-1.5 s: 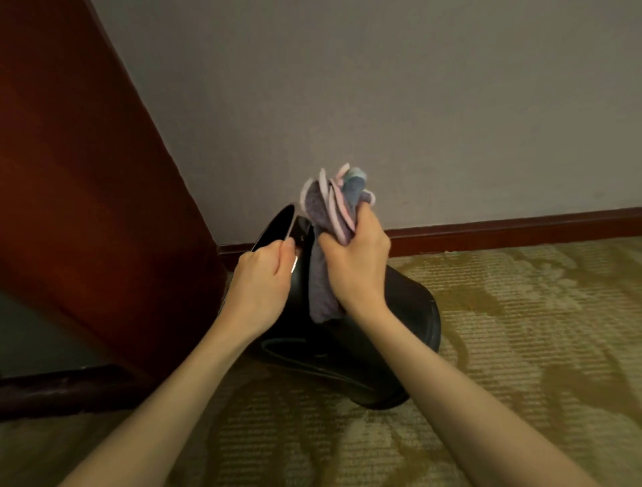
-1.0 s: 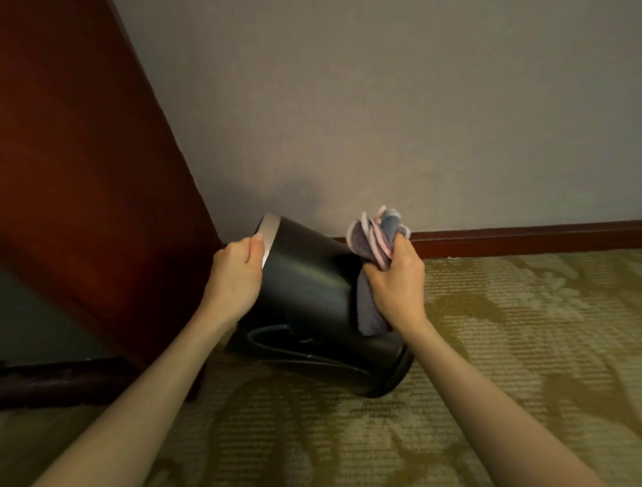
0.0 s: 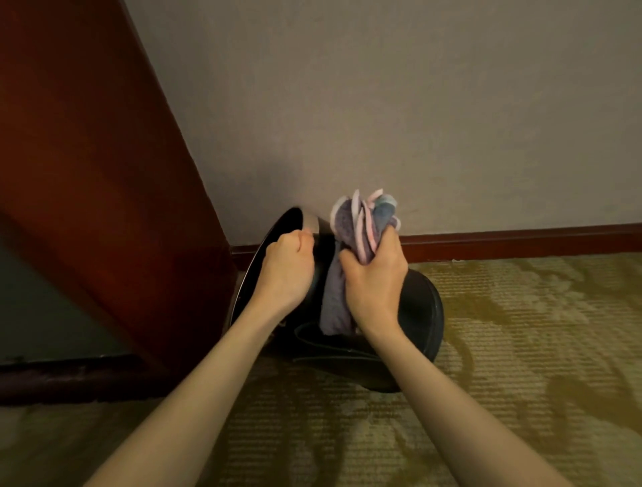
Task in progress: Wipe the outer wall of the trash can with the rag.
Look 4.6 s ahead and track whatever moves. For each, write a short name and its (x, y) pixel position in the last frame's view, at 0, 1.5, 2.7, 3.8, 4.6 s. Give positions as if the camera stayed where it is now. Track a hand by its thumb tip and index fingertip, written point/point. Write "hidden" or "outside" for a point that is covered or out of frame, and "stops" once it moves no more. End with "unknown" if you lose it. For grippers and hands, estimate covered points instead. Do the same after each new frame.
black trash can with silver rim: (331, 306) (444, 336) (392, 355) (332, 322) (317, 310)
gray-blue rag with pink trim: (355, 246) (539, 378) (500, 363) (405, 280) (360, 297)
left hand: (302, 228)/(306, 258) (513, 358)/(480, 350) (387, 279)/(359, 314) (279, 236)/(267, 273) (264, 225)/(255, 264)
right hand: (347, 248)/(367, 227) (539, 363)/(555, 363) (503, 345)/(511, 350) (396, 263)/(403, 264) (342, 321)/(365, 300)

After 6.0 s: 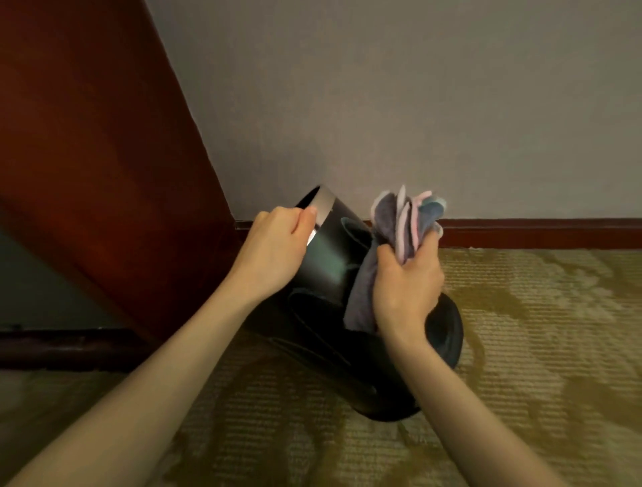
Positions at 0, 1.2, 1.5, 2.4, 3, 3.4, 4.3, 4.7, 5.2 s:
black trash can with silver rim: (346, 304) (340, 315) (339, 311) (350, 304) (334, 308) (317, 302) (320, 306) (317, 301) (363, 294)
gray-blue rag with pink trim: (395, 243) (368, 220) (359, 213) (356, 204) (349, 229) (347, 248) (399, 251) (393, 261) (468, 291)
left hand: (311, 201)/(291, 243) (306, 236)/(285, 283) (310, 229)/(295, 276) (320, 203)/(315, 246) (274, 211)/(276, 250) (250, 207)/(254, 244) (249, 224)/(254, 255) (250, 210)/(256, 241) (373, 188)/(362, 223)
right hand: (386, 243)/(408, 236) (354, 206)/(366, 205) (349, 200)/(351, 193) (354, 188)/(370, 183) (343, 230)/(362, 213) (338, 257)/(359, 233) (396, 242)/(410, 232) (392, 265)/(404, 251) (459, 291)/(475, 283)

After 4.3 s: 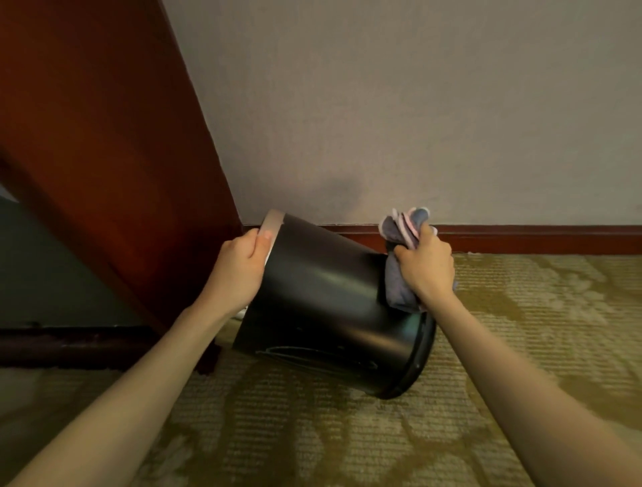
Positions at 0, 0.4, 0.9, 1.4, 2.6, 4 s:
black trash can with silver rim: (331, 303) (328, 299) (372, 291) (436, 313) (432, 343) (349, 312)
gray-blue rag with pink trim: (403, 253) (399, 262) (468, 291) (579, 368) (540, 370) (421, 272)
left hand: (265, 226)/(269, 255) (267, 213)/(270, 243) (381, 193)/(371, 226) (543, 291)/(527, 294) (489, 339)/(448, 351) (284, 262)/(258, 306)
right hand: (400, 245)/(414, 235) (398, 265)/(408, 253) (460, 291)/(475, 284) (577, 354)/(591, 358) (541, 352)/(546, 353) (411, 261)/(419, 262)

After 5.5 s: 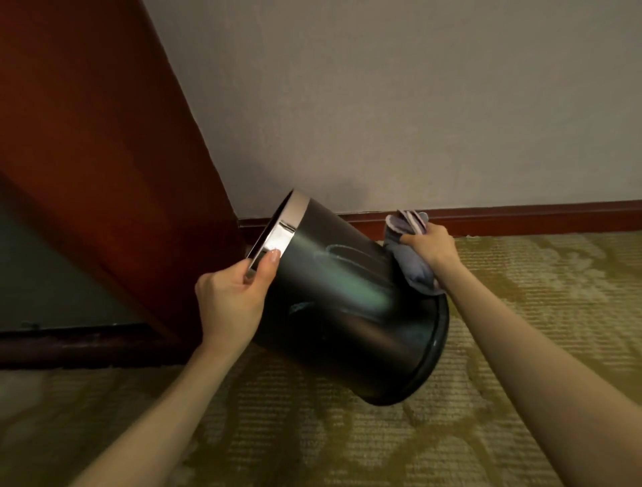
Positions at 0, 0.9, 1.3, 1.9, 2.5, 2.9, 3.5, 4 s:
gray-blue rag with pink trim: (409, 249) (382, 271) (404, 247) (411, 248) (361, 227) (333, 266) (347, 209) (361, 210)
left hand: (274, 252)/(253, 298) (282, 230)/(265, 282) (291, 252)/(272, 300) (298, 271)/(280, 317) (278, 236)/(255, 288) (283, 228)/(259, 279) (292, 236)/(271, 283) (285, 247)/(262, 294)
right hand: (401, 236)/(412, 233) (370, 281)/(392, 265) (400, 240)/(415, 235) (405, 233)/(417, 231) (356, 231)/(373, 218) (316, 293)/(341, 270) (340, 203)/(359, 193) (349, 192)/(362, 189)

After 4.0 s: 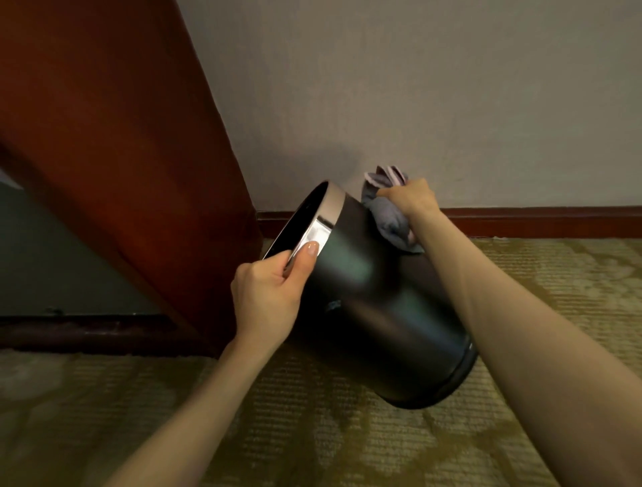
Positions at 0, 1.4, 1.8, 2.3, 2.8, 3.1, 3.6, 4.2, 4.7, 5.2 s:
black trash can with silver rim: (366, 296) (363, 292) (360, 294) (374, 290) (375, 285) (372, 278) (354, 271) (368, 269) (370, 258) (384, 255)
gray-blue rag with pink trim: (387, 207) (361, 191) (373, 200) (470, 264) (438, 232) (402, 232) (457, 258) (471, 248) (442, 270) (489, 235)
left hand: (312, 244)/(286, 293) (315, 219)/(294, 270) (307, 238)/(290, 287) (323, 218)/(302, 267) (357, 199)/(336, 249) (350, 178)/(332, 227) (315, 177)/(310, 221) (339, 194)/(334, 218) (366, 185)/(377, 205) (427, 184)/(417, 211)
right hand: (376, 188)/(389, 184) (352, 183)/(374, 173) (366, 182)/(378, 177) (468, 256)/(478, 251) (432, 233)/(453, 220) (389, 246)/(413, 223) (449, 259)/(472, 244) (468, 244)/(488, 243) (423, 283)/(448, 271) (477, 232)/(497, 227)

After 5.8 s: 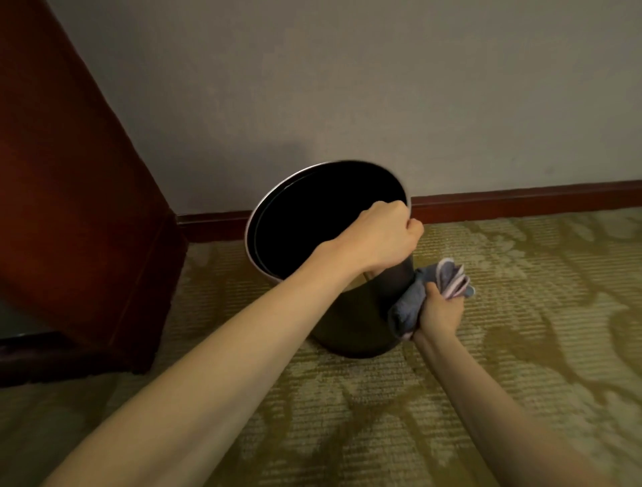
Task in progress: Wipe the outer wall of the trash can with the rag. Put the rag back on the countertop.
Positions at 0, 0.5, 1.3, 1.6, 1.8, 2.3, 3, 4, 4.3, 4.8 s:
black trash can with silver rim: (336, 256) (293, 238) (291, 237) (302, 237) stops
gray-blue rag with pink trim: (427, 293) (362, 297) (373, 322) (350, 325) (324, 332) (239, 238) outside hidden hidden hidden
left hand: (413, 216)/(394, 240) (355, 221)/(331, 235) (333, 266)/(337, 250) (316, 297)/(313, 297) (299, 289)/(296, 278) (193, 148)/(174, 142) outside unknown
right hand: (425, 284)/(440, 283) (363, 288)/(366, 282) (363, 320)/(363, 305) (338, 329)/(330, 309) (307, 340)/(300, 310) (267, 296)/(257, 247) outside unknown

